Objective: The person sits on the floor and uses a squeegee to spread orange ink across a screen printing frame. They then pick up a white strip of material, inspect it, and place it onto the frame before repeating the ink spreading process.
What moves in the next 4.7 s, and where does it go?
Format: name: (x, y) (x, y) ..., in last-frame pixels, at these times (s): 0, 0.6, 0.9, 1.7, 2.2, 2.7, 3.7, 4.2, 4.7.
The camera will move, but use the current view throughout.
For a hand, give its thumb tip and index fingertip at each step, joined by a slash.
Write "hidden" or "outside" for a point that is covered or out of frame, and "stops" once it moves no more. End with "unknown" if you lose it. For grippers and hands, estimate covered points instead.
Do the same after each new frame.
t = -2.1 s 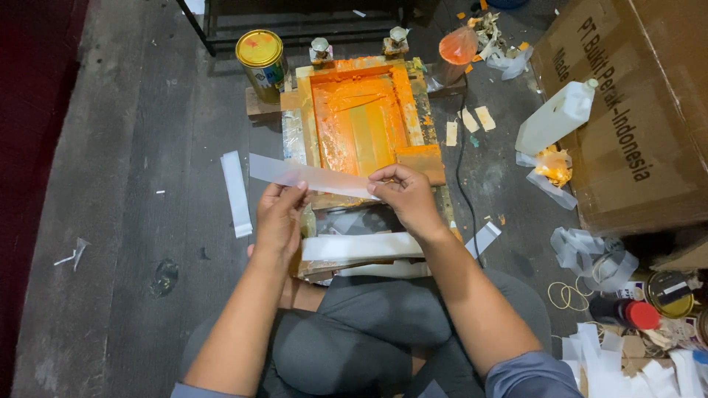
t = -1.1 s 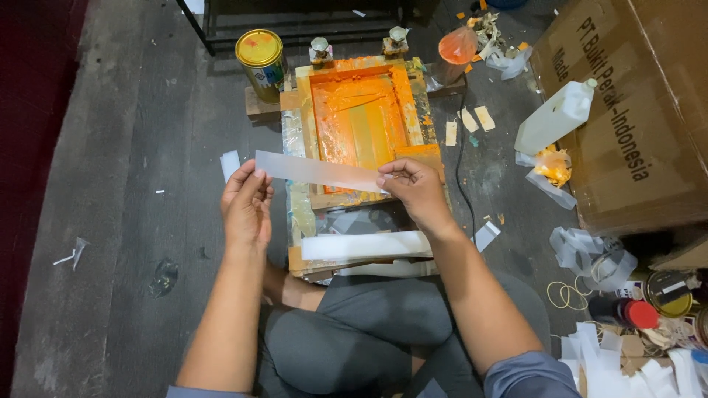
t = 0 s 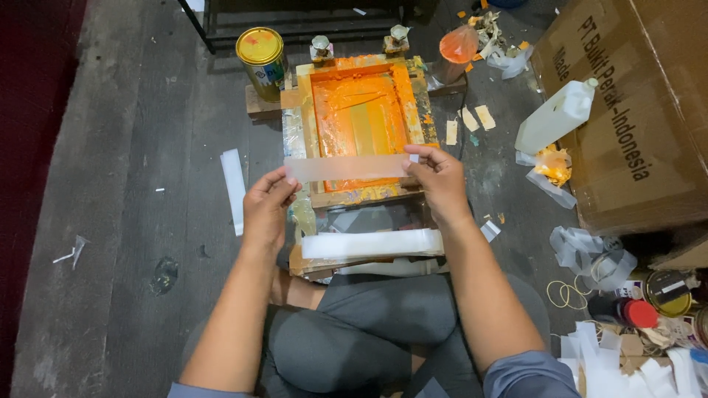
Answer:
translucent white strip: (352, 168) (381, 175) (351, 181) (344, 203) (379, 165) (385, 190) (355, 181) (268, 157) (234, 150)
left hand: (294, 182)/(287, 171) (334, 201)/(332, 190) (304, 181)/(302, 179) (335, 195)/(330, 187) (361, 225)/(361, 210) (349, 243)/(354, 234) (301, 224)/(308, 217) (216, 212)/(233, 202) (207, 213)/(211, 211)
right hand: (401, 164)/(405, 147) (430, 161)/(431, 142) (410, 181)/(400, 167) (354, 211)/(352, 208) (377, 179)/(381, 175) (409, 158)/(413, 154) (391, 153)/(395, 147) (273, 116)/(273, 109) (213, 108)/(210, 102)

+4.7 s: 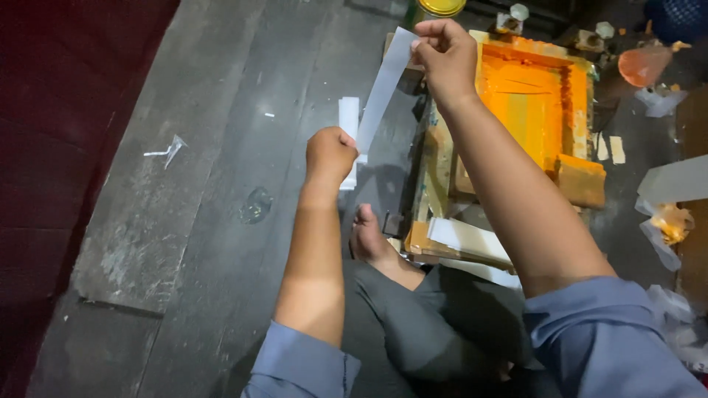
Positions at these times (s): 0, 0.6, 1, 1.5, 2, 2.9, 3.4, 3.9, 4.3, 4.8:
translucent white strip: (383, 93) (354, 127) (356, 136) (362, 134) (365, 140) stops
translucent white strip: hidden hidden hidden hidden hidden (512, 248) (512, 248) (521, 249) (547, 231) (554, 197)
left hand: (346, 155)/(353, 154) (351, 164)/(353, 162) (358, 172)/(358, 173) (366, 174)/(366, 183) (375, 158)/(350, 126) (506, 219)/(526, 168) (517, 237)/(518, 219) (511, 243)/(515, 236) (541, 231)/(544, 225) (537, 207)/(532, 193)
right hand: (415, 39)/(416, 31) (368, 92)/(364, 78) (366, 119)/(365, 92) (370, 129)/(370, 96) (372, 121)/(383, 75) (604, 235)/(646, 179) (595, 274)/(593, 248) (599, 274)/(598, 261) (630, 251)/(624, 245) (650, 215)/(650, 202)

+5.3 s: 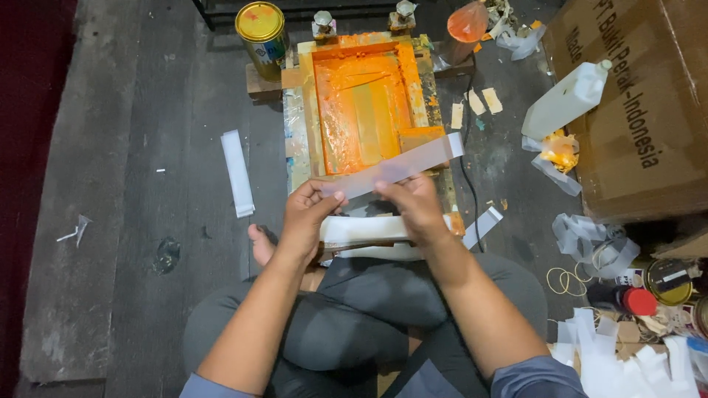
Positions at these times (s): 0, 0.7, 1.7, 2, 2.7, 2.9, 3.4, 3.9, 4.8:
translucent white strip: (392, 169) (387, 173) (362, 168) (359, 168) (357, 167) (356, 168) (354, 168) (351, 167) (332, 154)
left hand: (343, 195)/(337, 188) (342, 196)/(335, 190) (313, 186)/(307, 176) (310, 183)/(304, 173) (303, 178)/(297, 168) (303, 179)/(298, 170) (302, 178)/(298, 171) (299, 176)/(293, 168) (345, 197)/(346, 179)
right hand: (374, 185)/(384, 170) (361, 191)/(373, 175) (410, 163)/(421, 150) (410, 167)/(418, 149) (411, 167)/(412, 156) (409, 167)/(413, 158) (407, 167)/(411, 160) (406, 168)/(410, 162) (356, 206)/(361, 201)

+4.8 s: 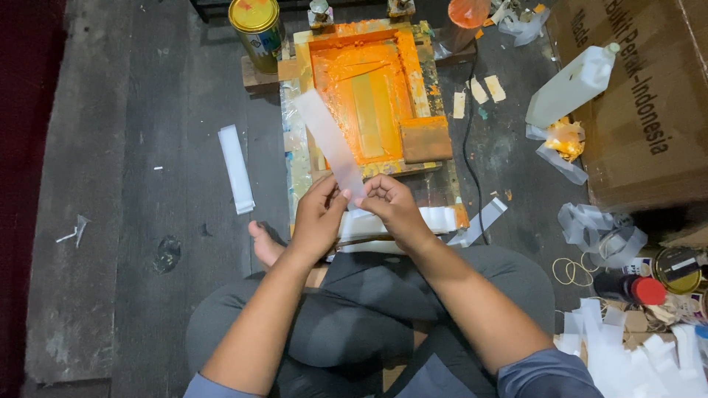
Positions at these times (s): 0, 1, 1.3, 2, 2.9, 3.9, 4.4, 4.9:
translucent white strip: (332, 147) (381, 206) (371, 205) (367, 205) (366, 187) (376, 144) (371, 138) (377, 137)
wooden screen printing frame with orange ink: (358, 99) (358, 99) (358, 99) (362, 102) (360, 67) (361, 56) stops
wooden squeegee: (426, 139) (426, 139) (426, 139) (417, 142) (433, 72) (441, 51) (440, 56) (439, 59)
left hand: (345, 191)/(347, 172) (359, 241)/(365, 226) (355, 237)/(361, 224) (349, 231)/(355, 220) (349, 222)/(358, 201) (374, 196)/(378, 177) (370, 192)/(375, 167) (360, 168)/(361, 146)
right hand: (357, 200)/(362, 194) (409, 159)/(411, 152) (411, 156)/(423, 125) (413, 178)/(401, 137) (413, 112)/(424, 68) (416, 94)/(423, 61) (418, 98)/(425, 67) (416, 100)/(425, 70)

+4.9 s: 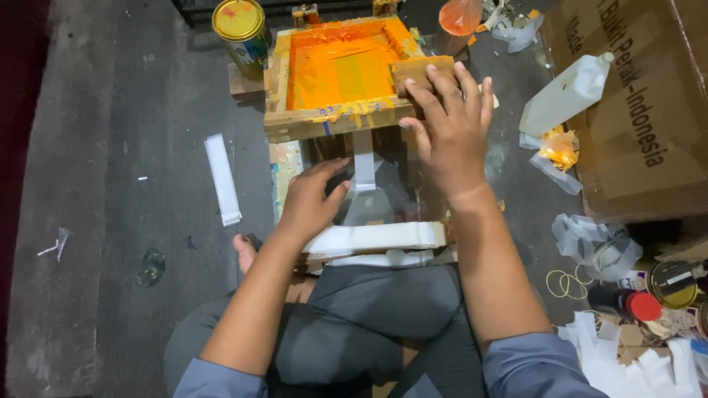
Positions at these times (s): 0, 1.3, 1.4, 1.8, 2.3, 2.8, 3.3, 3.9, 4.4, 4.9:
translucent white strip: (364, 150) (363, 155) (363, 155) (369, 196) stops
wooden screen printing frame with orange ink: (345, 73) (343, 75) (343, 75) (347, 83) (348, 98) (350, 109) (349, 110) stops
wooden squeegee: (423, 75) (422, 80) (422, 80) (421, 96) (416, 126) (415, 144) (415, 147) (413, 152) (413, 156) (386, 97)
left hand: (346, 183)/(347, 160) (356, 214)/(362, 193) (354, 212)/(363, 191) (313, 177)/(306, 150) (322, 175)/(283, 139) (324, 192)/(287, 152) (325, 195)/(288, 154) (327, 200)/(292, 159) (306, 172)/(292, 153) (307, 177)/(291, 152)
right hand: (402, 116)/(410, 84) (402, 121)/(412, 88) (401, 122)/(412, 88) (399, 141)/(410, 101) (405, 169)/(406, 119) (404, 183)/(399, 131) (403, 187)/(397, 134) (399, 195)/(392, 136) (399, 190)/(392, 139) (397, 103)/(376, 88)

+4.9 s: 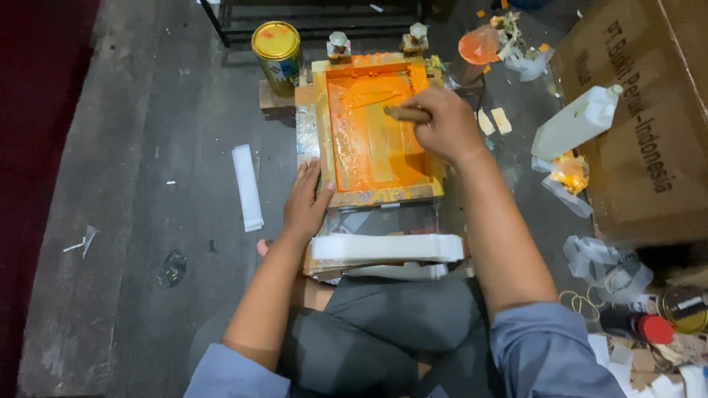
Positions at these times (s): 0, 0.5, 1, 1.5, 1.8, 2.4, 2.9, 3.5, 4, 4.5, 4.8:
wooden squeegee: (412, 114) (386, 112) (396, 180) (389, 101) (388, 119) (392, 170) (387, 117) (393, 179) (382, 112) (380, 134) (387, 179)
right hand: (422, 120)/(403, 106) (391, 116)/(372, 107) (408, 182)/(394, 185) (400, 114)/(383, 99) (392, 129)/(378, 116) (409, 176)/(389, 173) (395, 129)/(379, 113) (405, 189)/(394, 187) (387, 125)/(371, 113) (381, 142)/(371, 133) (399, 189)/(383, 184)

